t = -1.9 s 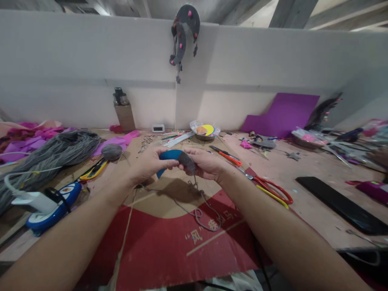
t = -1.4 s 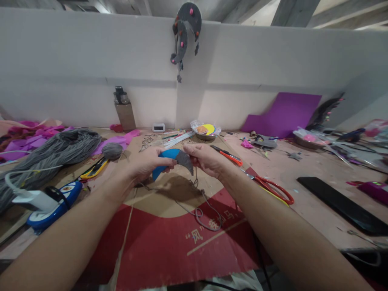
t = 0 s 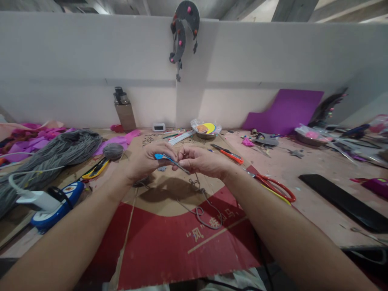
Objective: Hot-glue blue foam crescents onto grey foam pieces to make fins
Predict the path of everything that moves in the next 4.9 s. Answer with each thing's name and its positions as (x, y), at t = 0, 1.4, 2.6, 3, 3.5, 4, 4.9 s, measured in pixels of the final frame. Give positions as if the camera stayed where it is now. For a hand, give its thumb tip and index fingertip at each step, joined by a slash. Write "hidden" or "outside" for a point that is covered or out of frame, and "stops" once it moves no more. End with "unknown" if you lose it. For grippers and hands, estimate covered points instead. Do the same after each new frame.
blue foam crescent partly wrapped in grey yarn: (170, 160) (152, 139) (156, 143) (176, 156) (173, 155) (157, 147) (153, 147)
dark blue hot glue gun: hidden hidden hidden hidden hidden (204, 155) (194, 139)
loose grey yarn strand: (202, 195) (205, 190) (186, 205) (190, 205) (185, 203) (183, 203) (180, 203)
left hand: (176, 163)/(177, 163) (158, 141)/(153, 140) (164, 140)/(157, 140) (182, 153)/(178, 148) (178, 151)/(173, 149) (164, 144)/(154, 147) (159, 142)/(151, 147)
right hand: (177, 164)/(182, 161) (178, 162)/(178, 161) (188, 144)/(189, 148) (186, 152)/(193, 157) (199, 154)/(196, 156) (209, 163)/(209, 163) (196, 153)/(194, 145)

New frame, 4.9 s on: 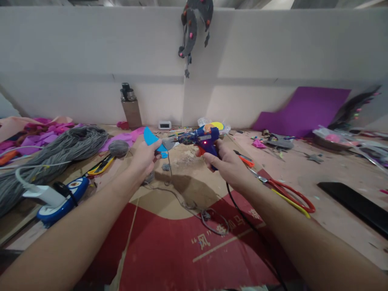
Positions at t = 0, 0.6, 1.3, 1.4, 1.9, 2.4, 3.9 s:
blue foam crescent partly wrapped in grey yarn: (159, 145) (161, 144) (165, 146) (166, 146) (169, 147) (166, 145) (171, 149)
dark blue hot glue gun: (202, 138) (195, 145) (198, 144) (198, 144) (200, 144) stops
left hand: (165, 140)/(156, 144) (167, 140)/(161, 146) (169, 140)/(165, 146) (170, 141)/(166, 146) (172, 141)/(169, 146) (169, 141)/(165, 146) (173, 142)/(171, 147)
right hand: (204, 153)/(202, 144) (198, 161)/(196, 148) (200, 160)/(197, 147) (200, 159)/(197, 145) (201, 158)/(199, 144) (201, 159)/(197, 145) (203, 157)/(200, 142)

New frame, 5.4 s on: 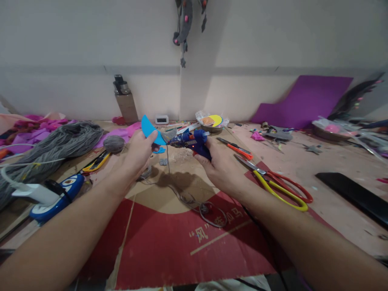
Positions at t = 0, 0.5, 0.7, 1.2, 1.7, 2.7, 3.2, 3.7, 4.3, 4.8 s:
blue foam crescent partly wrapped in grey yarn: (158, 137) (159, 138) (160, 138) (161, 139) (164, 142) (161, 139) (157, 136) (160, 138) (167, 143) (166, 140)
dark blue hot glue gun: (194, 139) (194, 139) (194, 139) (195, 137) (197, 137) (197, 137) (195, 137) (197, 136) (201, 133) (210, 141)
right hand: (197, 154)/(195, 141) (198, 154)/(194, 141) (197, 154)/(194, 141) (198, 153)/(194, 137) (200, 152)/(196, 137) (199, 153)/(195, 138) (198, 154)/(195, 139) (199, 152)/(196, 138) (201, 150)/(198, 136) (211, 147)/(214, 146)

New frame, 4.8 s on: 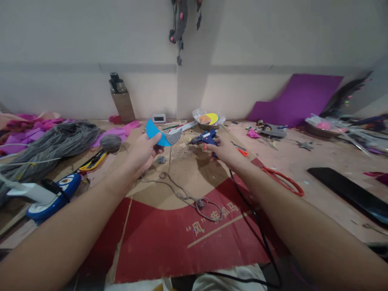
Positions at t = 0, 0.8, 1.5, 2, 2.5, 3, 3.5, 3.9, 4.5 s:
blue foam crescent partly wrapped in grey yarn: (162, 138) (147, 132) (173, 150) (175, 149) (174, 149) (174, 153) (171, 139) (179, 134) (176, 144)
loose grey yarn strand: (184, 196) (189, 199) (200, 198) stops
left hand: (164, 133)/(160, 136) (150, 127)/(145, 132) (180, 144)/(175, 150) (180, 144)/(178, 147) (181, 149)/(179, 144) (181, 152)/(182, 143) (174, 137)/(173, 132) (168, 133)/(178, 155) (172, 138)/(169, 141)
right hand: (208, 144)/(211, 143) (172, 142)/(170, 145) (180, 141)/(180, 144) (180, 139)/(182, 142) (179, 140)/(181, 143) (182, 145)/(184, 147) (176, 139)/(174, 134) (183, 133)/(187, 138) (178, 141)/(183, 145)

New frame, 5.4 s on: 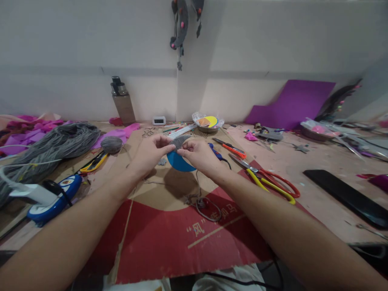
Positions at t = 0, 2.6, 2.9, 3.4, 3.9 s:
blue foam crescent partly wrapped in grey yarn: (178, 152) (121, 113) (155, 122) (153, 124) (148, 125)
dark blue hot glue gun: (214, 150) (214, 150) (214, 150) (214, 150) (204, 149)
loose grey yarn strand: (199, 199) (180, 198) (191, 202) (190, 197) (176, 191)
left hand: (176, 144)/(173, 143) (128, 121)/(126, 122) (159, 131)/(158, 134) (159, 131)/(158, 133) (153, 131)/(152, 133)
right hand: (177, 150)/(182, 155) (183, 191)/(177, 186) (160, 149)/(163, 136) (169, 159)/(166, 167) (207, 148)/(212, 152)

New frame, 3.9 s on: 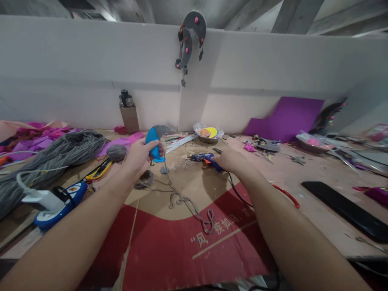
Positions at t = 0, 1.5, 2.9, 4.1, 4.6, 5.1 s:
blue foam crescent partly wrapped in grey yarn: (155, 135) (157, 137) (159, 139) (163, 139) stops
dark blue hot glue gun: (207, 158) (191, 138) (189, 141) (195, 136) (196, 135) (205, 129)
left hand: (160, 141)/(159, 143) (163, 145)/(158, 146) (163, 147)/(162, 148) (165, 149)/(164, 149) stops
right hand: (209, 158)/(214, 162) (191, 152)/(190, 138) (192, 154)/(190, 144) (196, 151)/(195, 142) (196, 150)/(196, 140) (201, 146)/(203, 133)

